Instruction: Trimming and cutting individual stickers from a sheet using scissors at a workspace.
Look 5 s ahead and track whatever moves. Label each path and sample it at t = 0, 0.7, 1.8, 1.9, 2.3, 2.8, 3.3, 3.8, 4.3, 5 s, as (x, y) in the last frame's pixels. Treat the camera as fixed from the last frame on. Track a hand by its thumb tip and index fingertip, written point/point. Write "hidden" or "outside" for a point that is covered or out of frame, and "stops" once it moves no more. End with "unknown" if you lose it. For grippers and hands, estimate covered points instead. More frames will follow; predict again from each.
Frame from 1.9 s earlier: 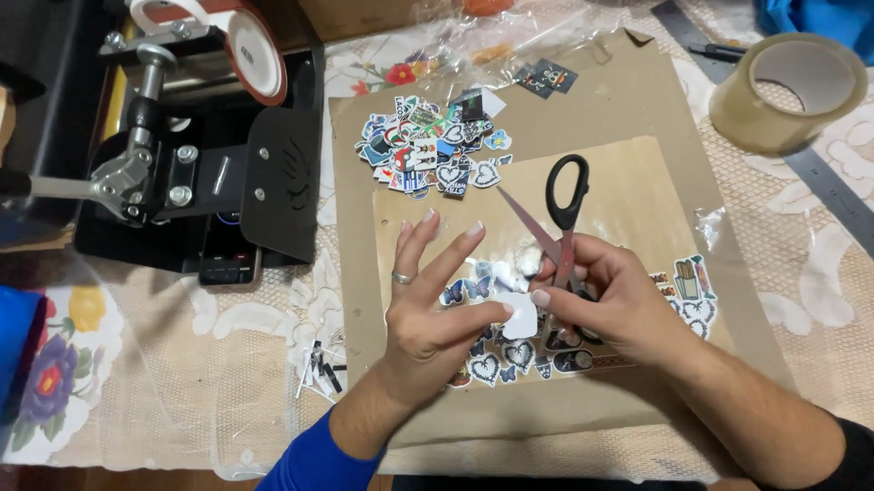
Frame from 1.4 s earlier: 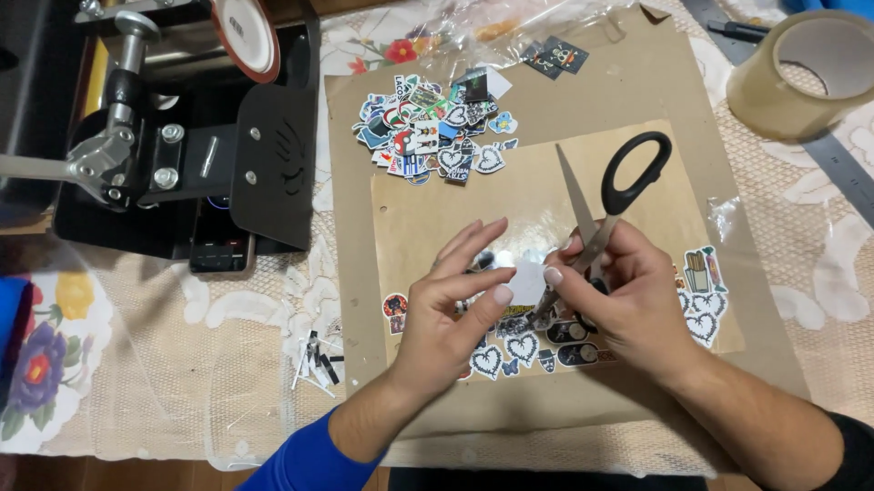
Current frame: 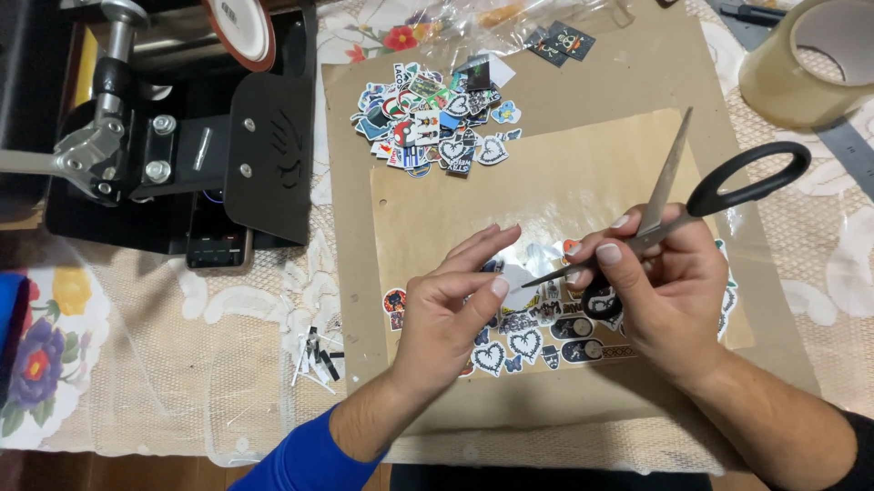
black-handled scissors: (647, 237) (632, 246) (572, 283) (573, 279) (574, 263) (607, 239) (619, 228) (624, 254) (613, 240) (546, 240)
rounded white-backed sticker: (516, 288) (520, 287) (520, 292) (521, 293) (523, 292) (509, 253) hidden hidden hidden hidden
left hand: (508, 280)/(526, 282) (506, 282)/(524, 284) (515, 298)/(526, 297) (517, 298)/(525, 299) (514, 298)/(520, 302) (492, 268)/(502, 266) (440, 153)/(462, 124) (519, 274)/(513, 183) (468, 266)/(448, 185) (456, 285)/(465, 263)
right hand: (610, 247)/(624, 240) (597, 255)/(604, 247) (537, 304)/(575, 321) (539, 303)/(553, 308) (539, 287)/(555, 297) (565, 249)/(567, 258) (576, 238)/(579, 242) (576, 262)/(605, 286) (571, 256)/(569, 231) (526, 256)/(517, 248)

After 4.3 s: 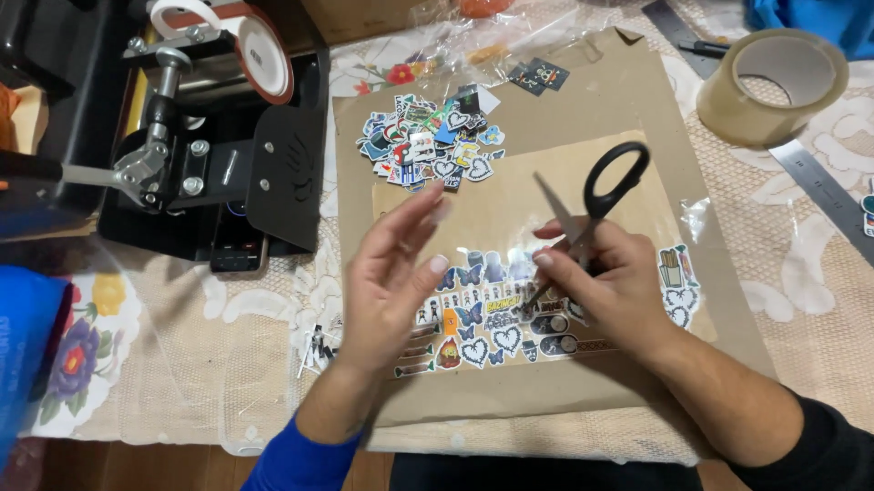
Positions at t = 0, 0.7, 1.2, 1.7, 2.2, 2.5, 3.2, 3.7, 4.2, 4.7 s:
black-handled scissors: (579, 243) (526, 247) (518, 251) (545, 241) (572, 232) (598, 230) (599, 229) (597, 231) (589, 230) (580, 220)
blue butterfly sticker: (448, 282) (448, 282) (447, 286) (493, 269) (506, 266) (520, 255) (488, 264) (494, 268) (494, 272) (501, 267)
left hand: (444, 259)/(429, 193) (447, 287)/(455, 268) (445, 285)/(440, 290) (516, 308)/(510, 316) (478, 260)/(479, 250) (488, 276)/(461, 210) (480, 265)/(498, 261) (488, 266)/(504, 276) (494, 269)/(508, 274) (489, 271)/(507, 266)
right hand: (542, 257)/(541, 236) (508, 261)/(501, 255) (501, 264)/(498, 268) (524, 256)/(514, 244) (527, 266)/(535, 241) (538, 249)/(560, 227) (576, 227)/(553, 223) (569, 240)/(572, 236) (563, 239)/(565, 234) (560, 226)/(557, 229)

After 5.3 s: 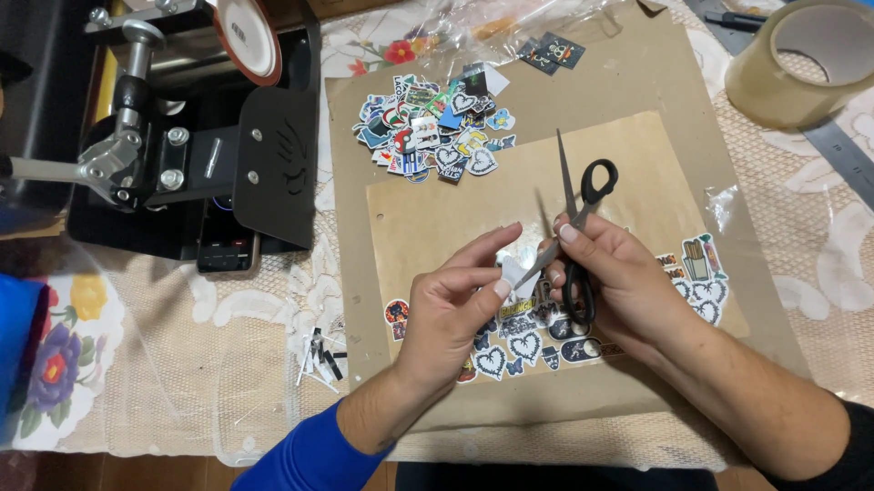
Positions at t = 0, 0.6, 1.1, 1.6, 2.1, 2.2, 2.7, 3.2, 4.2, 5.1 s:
black-handled scissors: (575, 225) (563, 229) (627, 206) (617, 201) (637, 192) (635, 195) (574, 215) (545, 230) (539, 233) (536, 232)
blue butterfly sticker: (518, 276) (519, 280) (485, 257) (491, 261) (443, 209) hidden hidden hidden hidden hidden
left hand: (512, 285)/(519, 271) (511, 288)/(520, 274) (476, 270)/(493, 260) (477, 273)/(495, 260) (436, 216)/(450, 205) (438, 178)/(445, 166) (467, 237)/(466, 223) (479, 297)/(481, 271) (476, 283)/(480, 271) (472, 275)/(468, 272)
right hand: (559, 227)/(549, 232) (555, 227)/(539, 235) (607, 207)/(605, 205) (593, 211)/(591, 207) (613, 193)/(612, 192) (612, 197)/(611, 195) (551, 228)/(549, 222) (522, 244)/(522, 237) (515, 250)/(515, 243) (516, 248)/(517, 249)

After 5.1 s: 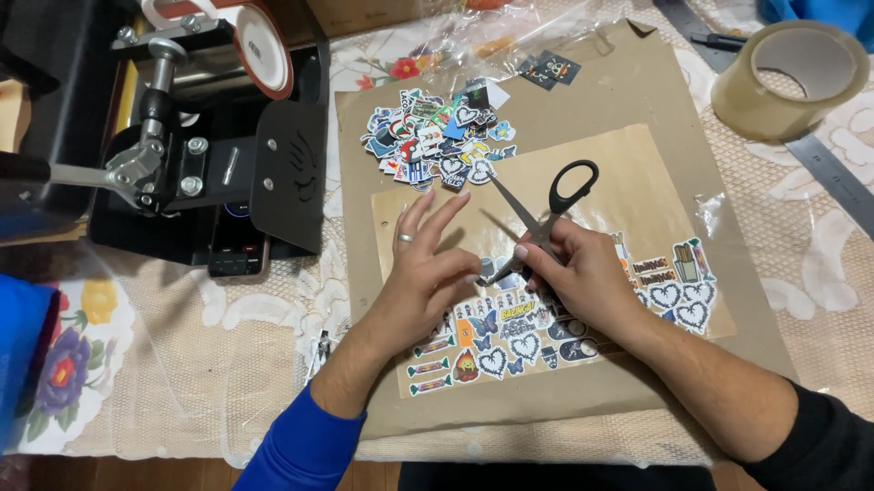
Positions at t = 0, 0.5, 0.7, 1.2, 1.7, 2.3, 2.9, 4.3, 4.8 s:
black-handled scissors: (539, 235) (534, 282) (541, 268) (556, 257) (600, 241) (590, 244) (559, 242) (584, 232) (589, 238)
blue butterfly sticker: (485, 274) (516, 321) (509, 307) (505, 285) (494, 288) (492, 290) (501, 299) (497, 290) (494, 287)
left hand: (480, 274)/(476, 272) (498, 327)/(512, 337) (482, 303)/(487, 290) (495, 293)/(506, 276) (492, 292)/(503, 285) (496, 296)/(506, 289) (497, 299)/(511, 293) (490, 290)/(505, 281) (485, 287)/(503, 279)
right hand: (521, 250)/(521, 251) (516, 310)/(526, 319) (525, 298)/(525, 304) (527, 280)/(526, 273) (556, 258)/(565, 245) (544, 267)/(555, 252) (542, 256)/(539, 257) (558, 245)/(561, 237) (551, 258)/(563, 250)

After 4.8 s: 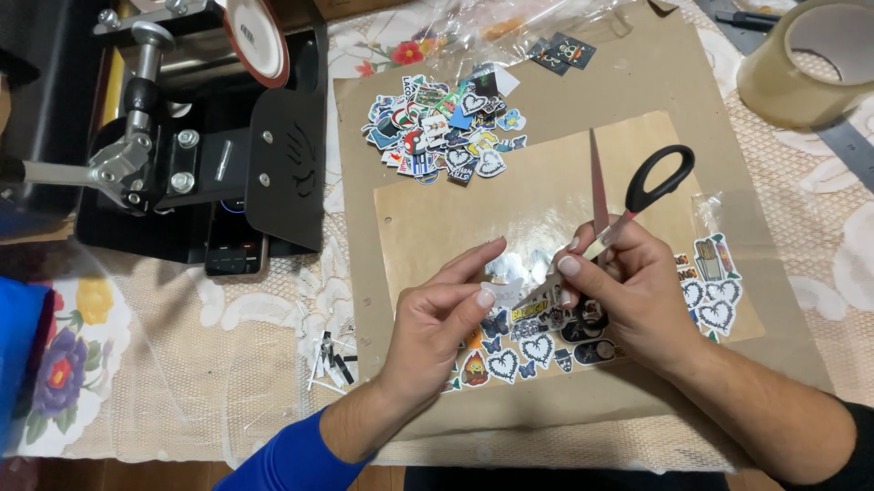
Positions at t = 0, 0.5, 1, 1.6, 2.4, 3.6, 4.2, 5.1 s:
black-handled scissors: (602, 240) (601, 240) (590, 238) (599, 227) (634, 209) (577, 226) (570, 221) (565, 221)
blue butterfly sticker: (501, 293) (501, 295) (483, 281) (485, 287) hidden hidden hidden hidden
left hand: (492, 294)/(511, 284) (496, 296)/(514, 292) (472, 281)/(493, 279) (477, 285)/(493, 283) (428, 157)/(458, 127) (487, 256)/(481, 236) (501, 280)/(501, 250) (495, 261)/(492, 264)
right hand: (562, 261)/(574, 253) (562, 260)/(573, 247) (553, 262)/(561, 248) (565, 245)/(572, 234) (592, 217)/(600, 215) (553, 241)/(550, 225) (547, 236)/(545, 222) (542, 237)/(540, 227)

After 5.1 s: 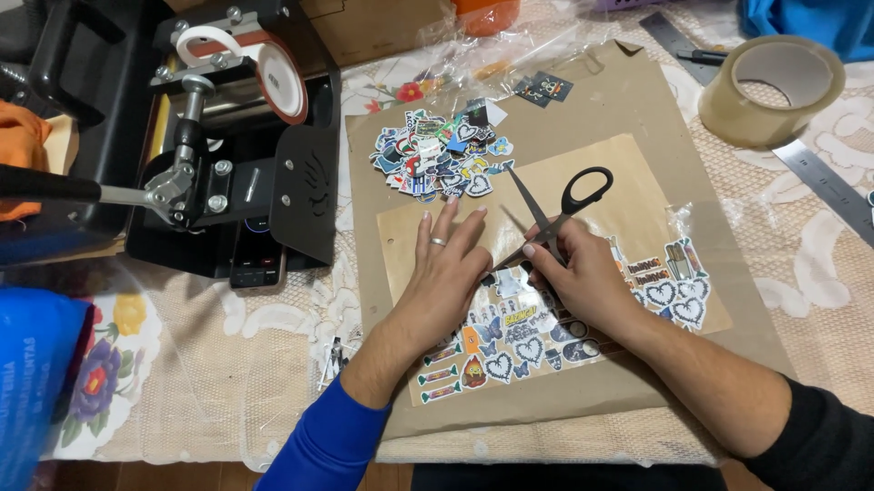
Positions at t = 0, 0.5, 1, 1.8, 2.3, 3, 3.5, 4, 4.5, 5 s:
black-handled scissors: (548, 232) (543, 248) (543, 259) (611, 241) (603, 239) (590, 234) (562, 238) (562, 237) (586, 224) (617, 214)
small dark figure sticker: (488, 278) (498, 279) (504, 274) (492, 267) (490, 270) (487, 268) (489, 271) (490, 271) (478, 266) (465, 257)
left hand: (488, 269)/(485, 273) (490, 284)/(496, 297) (497, 278)/(504, 256) (488, 271)/(506, 272) (489, 272)/(509, 270) (493, 273)/(510, 279) (490, 274)/(502, 288) (485, 271)/(504, 276) (471, 267)/(490, 275) (460, 258)/(479, 262)
right hand: (527, 246)/(526, 238) (526, 261)/(516, 270) (519, 284)/(521, 286) (568, 250)/(577, 243) (562, 250)/(572, 241) (557, 247)/(561, 237) (543, 247)/(540, 243) (547, 247)/(540, 243) (555, 240)/(561, 231) (583, 224)/(588, 220)

